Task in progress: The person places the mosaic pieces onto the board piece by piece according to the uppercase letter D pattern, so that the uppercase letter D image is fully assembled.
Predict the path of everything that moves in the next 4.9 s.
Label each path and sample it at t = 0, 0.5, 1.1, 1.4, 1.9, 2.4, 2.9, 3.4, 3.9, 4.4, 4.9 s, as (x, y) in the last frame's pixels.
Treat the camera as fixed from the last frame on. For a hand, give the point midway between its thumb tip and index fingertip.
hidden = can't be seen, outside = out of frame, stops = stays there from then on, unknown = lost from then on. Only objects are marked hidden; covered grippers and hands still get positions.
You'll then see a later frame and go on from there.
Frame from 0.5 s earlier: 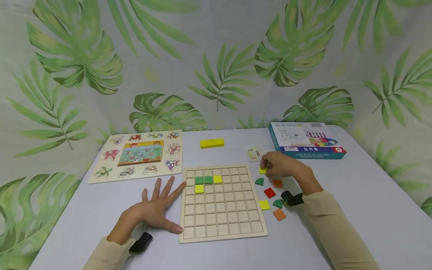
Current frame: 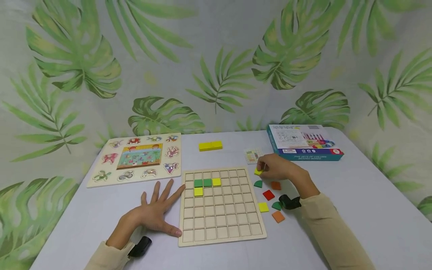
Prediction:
yellow square tile: (259, 172) (247, 175) (230, 184) (218, 190) (204, 195) (198, 200) stops
right hand: (261, 174) (251, 177) (232, 185) (222, 190) (209, 195) (202, 200) (202, 202) (202, 202) (205, 199) (235, 196) (259, 203)

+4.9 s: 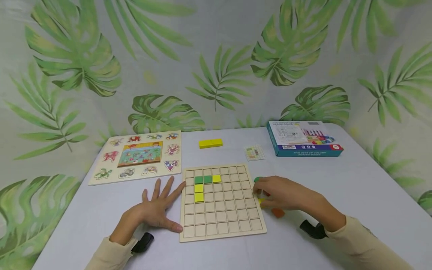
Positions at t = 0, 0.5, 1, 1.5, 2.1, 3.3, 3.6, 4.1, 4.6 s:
yellow square tile: (262, 202) (263, 203) (266, 198) (247, 196) (214, 203) (200, 206) stops
right hand: (259, 200) (264, 204) (267, 199) (249, 198) (216, 205) (203, 207) (206, 208) (206, 209) (222, 203)

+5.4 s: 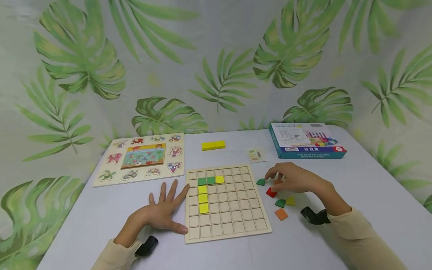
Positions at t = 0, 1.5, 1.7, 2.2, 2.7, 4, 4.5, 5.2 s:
orange square tile: (278, 182) (275, 183) (272, 180) (239, 199) (208, 217) (204, 218) stops
right hand: (270, 185) (276, 184) (272, 183) (240, 200) (208, 218) (218, 221) (267, 218) (283, 213)

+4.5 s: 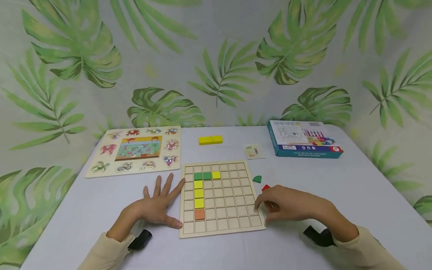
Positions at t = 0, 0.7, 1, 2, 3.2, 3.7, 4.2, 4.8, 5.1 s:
orange square tile: (277, 211) (277, 211) (276, 211) (253, 200) (210, 213) stops
right hand: (262, 216) (279, 211) (279, 211) (257, 200) (217, 213) (217, 213) (233, 200) (281, 195) (285, 201)

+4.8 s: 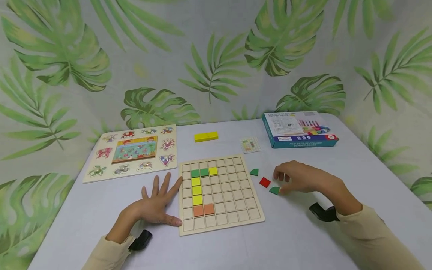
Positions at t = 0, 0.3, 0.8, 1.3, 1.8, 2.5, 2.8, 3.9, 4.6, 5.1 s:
yellow quarter-circle tile: (283, 190) (283, 190) (283, 185) (252, 179) (230, 183) (220, 202) (219, 207) stops
right hand: (278, 188) (282, 193) (282, 189) (251, 181) (230, 187) (220, 206) (220, 208) (229, 199) (272, 188) (274, 191)

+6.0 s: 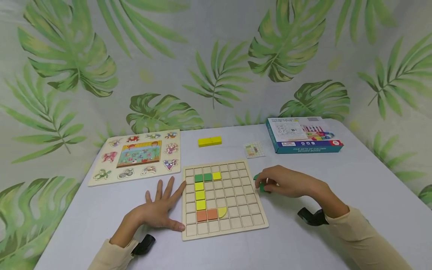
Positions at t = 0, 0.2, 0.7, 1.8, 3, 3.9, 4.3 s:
green quarter-circle tile: (261, 187) (260, 187) (255, 190) (233, 200) stops
red square tile: hidden hidden hidden hidden hidden (266, 187) (256, 187)
right hand: (263, 189) (260, 190) (256, 190) (233, 201) (251, 195) (269, 187) (261, 188)

